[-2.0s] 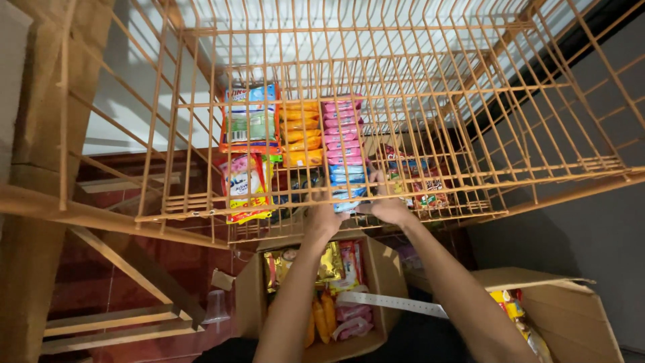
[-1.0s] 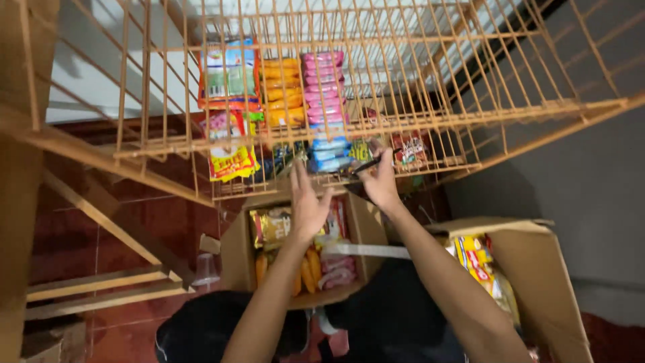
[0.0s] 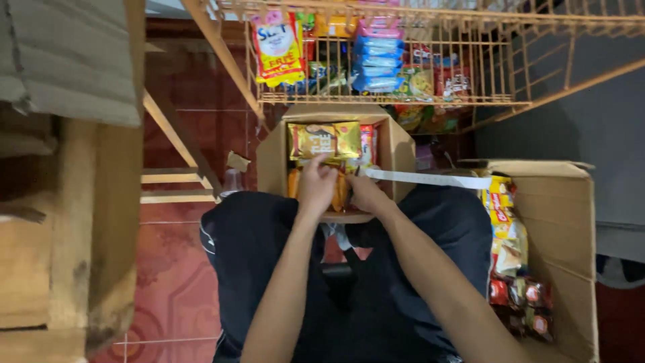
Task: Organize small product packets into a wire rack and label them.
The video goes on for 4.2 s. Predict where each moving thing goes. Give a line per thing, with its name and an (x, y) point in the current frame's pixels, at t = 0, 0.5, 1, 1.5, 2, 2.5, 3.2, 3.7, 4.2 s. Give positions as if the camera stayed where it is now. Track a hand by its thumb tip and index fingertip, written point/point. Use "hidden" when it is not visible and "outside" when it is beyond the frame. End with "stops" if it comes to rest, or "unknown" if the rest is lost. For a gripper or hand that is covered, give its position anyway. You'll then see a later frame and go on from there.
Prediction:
black pen: (371, 163) (378, 178) (385, 195) (365, 193) (380, 176) (389, 189) (373, 192) (374, 190) (412, 170)
white label strip: (425, 178) (425, 178) (425, 178) (425, 178) (425, 185) (433, 194) (435, 196) (437, 195) (418, 181)
bunch of pink packets: (357, 188) (349, 182) (339, 176) (310, 181) (317, 193) (339, 188) (340, 182) (339, 179) (327, 170)
left hand: (332, 170)/(327, 155) (334, 167)/(329, 154) (321, 156)/(323, 161) (312, 171)/(313, 164) (322, 181)/(308, 163) (340, 175)/(349, 169) (341, 170)/(350, 173) (341, 171)/(348, 167) (342, 169)/(335, 153)
right hand: (352, 200)/(346, 183) (341, 183)/(342, 184) (360, 175)/(380, 181) (360, 183)/(361, 178) (379, 187)/(383, 172) (368, 187)/(385, 183) (354, 188)/(376, 188) (354, 185)/(375, 184) (394, 163)/(412, 163)

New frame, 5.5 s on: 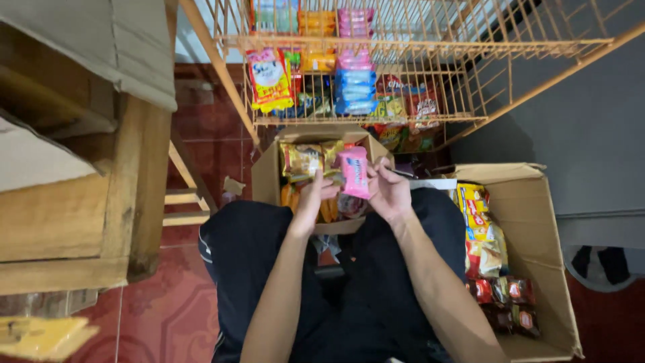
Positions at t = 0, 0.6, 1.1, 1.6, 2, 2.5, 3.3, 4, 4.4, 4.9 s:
black pen: (399, 172) (369, 190) (361, 193) (358, 190) (357, 191) (371, 208) (386, 198) (385, 195) stops
bunch of pink packets: (354, 172) (326, 176) (338, 181) (340, 184) (338, 183) (322, 177) (337, 185) stops
left hand: (318, 174)/(331, 181) (326, 175)/(309, 156) (339, 190)/(335, 167) (341, 198)/(341, 173) (340, 196)/(339, 173) (324, 174)/(319, 163) (344, 198)/(338, 173) (347, 202)/(341, 174) (346, 201)/(340, 172) (350, 205)/(342, 172)
right hand: (384, 167)/(382, 169) (351, 176)/(350, 178) (351, 178)/(353, 173) (354, 186)/(348, 173) (356, 189)/(345, 175) (348, 193)/(343, 185) (352, 183)/(360, 186) (350, 181)/(354, 184) stops

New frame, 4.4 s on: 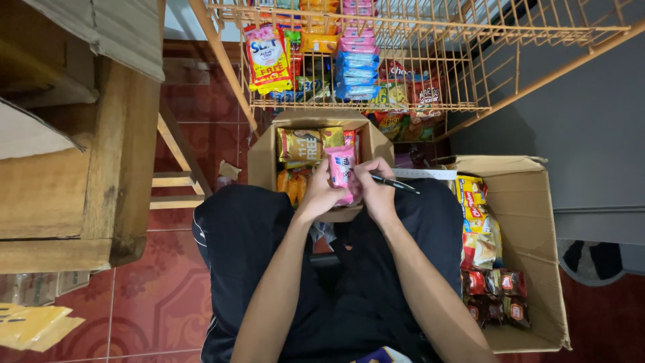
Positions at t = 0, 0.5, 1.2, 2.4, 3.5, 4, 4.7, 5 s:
black pen: (393, 184) (391, 183) (387, 184) (390, 183) (391, 176) (398, 176) (406, 178) (400, 177)
bunch of pink packets: (342, 173) (344, 177) (343, 176) (344, 176) (318, 171) (338, 178) (355, 178) (335, 173)
left hand: (348, 190)/(343, 161) (352, 194)/(345, 160) (351, 193)/(346, 163) (351, 192)/(345, 161) (307, 156)/(291, 135) (320, 160)/(325, 150) (339, 184)/(342, 159) (309, 165)/(314, 143)
right hand: (357, 167)/(362, 172) (355, 166)/(361, 174) (357, 165)/(362, 179) (360, 164)/(365, 179) (352, 177)/(361, 170) (360, 181)/(375, 164) (379, 181)/(390, 166) (364, 185)/(378, 164)

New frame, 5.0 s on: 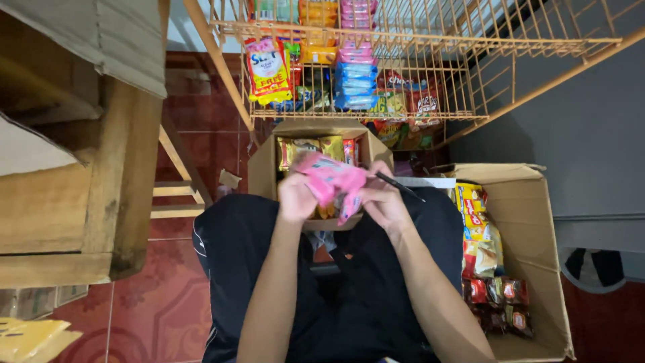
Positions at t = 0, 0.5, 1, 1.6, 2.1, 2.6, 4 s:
black pen: (398, 186) (387, 172) (359, 191) (376, 188) (367, 188) (365, 189) (343, 212)
white label strip: (421, 183) (403, 177) (403, 184) (404, 181) (401, 174) (401, 173) (395, 176)
bunch of pink packets: (334, 182) (314, 171) (308, 179) (327, 188) (329, 188) (332, 190) (325, 193)
left hand: (308, 174)/(314, 152) (301, 160)/(314, 151) (285, 158)/(314, 155) (316, 166)/(336, 161) (323, 169)/(337, 170) (324, 171)/(340, 170) (319, 163)/(333, 169)
right hand: (362, 193)/(376, 173) (375, 173)/(368, 165) (361, 182)/(361, 177) (362, 171)/(370, 166) (363, 167)/(370, 165) (354, 171)/(363, 168) (346, 196)/(334, 192)

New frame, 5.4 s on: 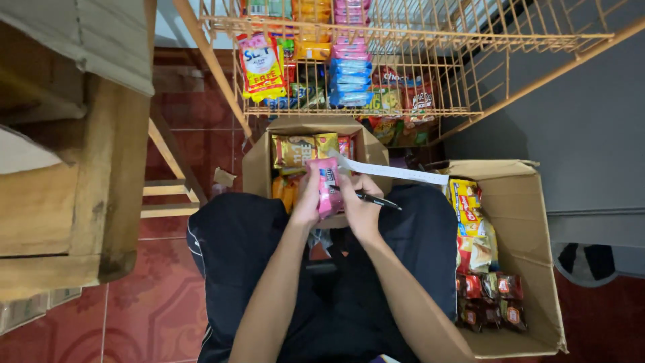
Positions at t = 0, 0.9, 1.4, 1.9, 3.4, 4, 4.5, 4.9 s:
black pen: (373, 199) (371, 201) (372, 200) (365, 192) (406, 183) (418, 178) (380, 187) (365, 192)
white label strip: (391, 171) (390, 172) (389, 171) (379, 164) (425, 182) (372, 186) (409, 180) (398, 167)
bunch of pink packets: (326, 187) (327, 188) (326, 188) (310, 179) (350, 178) (368, 170) (343, 190) (339, 192)
left hand: (310, 165)/(330, 169) (312, 165)/(328, 169) (311, 165)/(328, 169) (282, 160)/(314, 152) (323, 170)/(335, 175) (314, 170)/(321, 181) (319, 174)/(331, 182) (338, 177)/(334, 161)
right hand: (343, 177)/(354, 195) (341, 178)/(348, 195) (343, 177)/(350, 194) (342, 177)/(343, 181) (378, 165)/(391, 161) (407, 160)/(405, 167) (359, 175)/(368, 176) (354, 176)/(359, 179)

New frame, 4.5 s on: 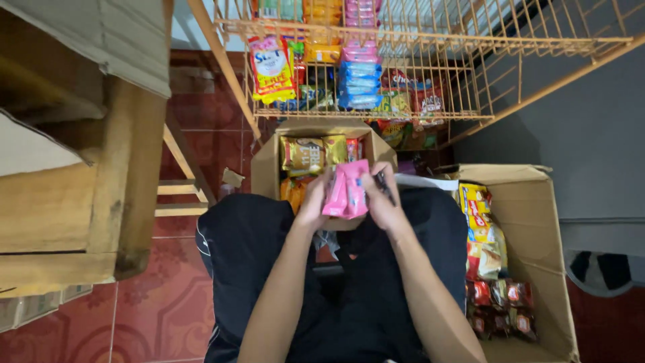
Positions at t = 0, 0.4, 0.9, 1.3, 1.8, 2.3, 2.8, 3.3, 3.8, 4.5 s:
black pen: (384, 188) (369, 192) (363, 194) (393, 189) (392, 190) (393, 192) (387, 196) (396, 194) (371, 198) (402, 190)
white label strip: (413, 180) (402, 167) (407, 176) (413, 178) (403, 178) (402, 176) (404, 175) (387, 166) (388, 166) (382, 164)
bunch of pink packets: (347, 190) (343, 192) (349, 192) (335, 191) (336, 194) (337, 198) (338, 196) (332, 181) stops
left hand: (324, 174)/(336, 182) (343, 177)/(338, 161) (355, 197)/(344, 164) (338, 188)/(345, 162) (334, 192)/(350, 167) (336, 197)/(353, 170) (336, 194)/(352, 170) (328, 166)/(325, 153) (331, 166)/(318, 151) (327, 164)/(316, 150)
right hand: (363, 175)/(372, 177) (358, 176)/(363, 180) (350, 182)/(368, 177) (376, 167)/(387, 171) (378, 170)/(387, 170) (380, 167)/(391, 168) (372, 171)/(390, 172) (363, 177)/(382, 173) (340, 183)/(361, 179) (391, 162)/(381, 163)

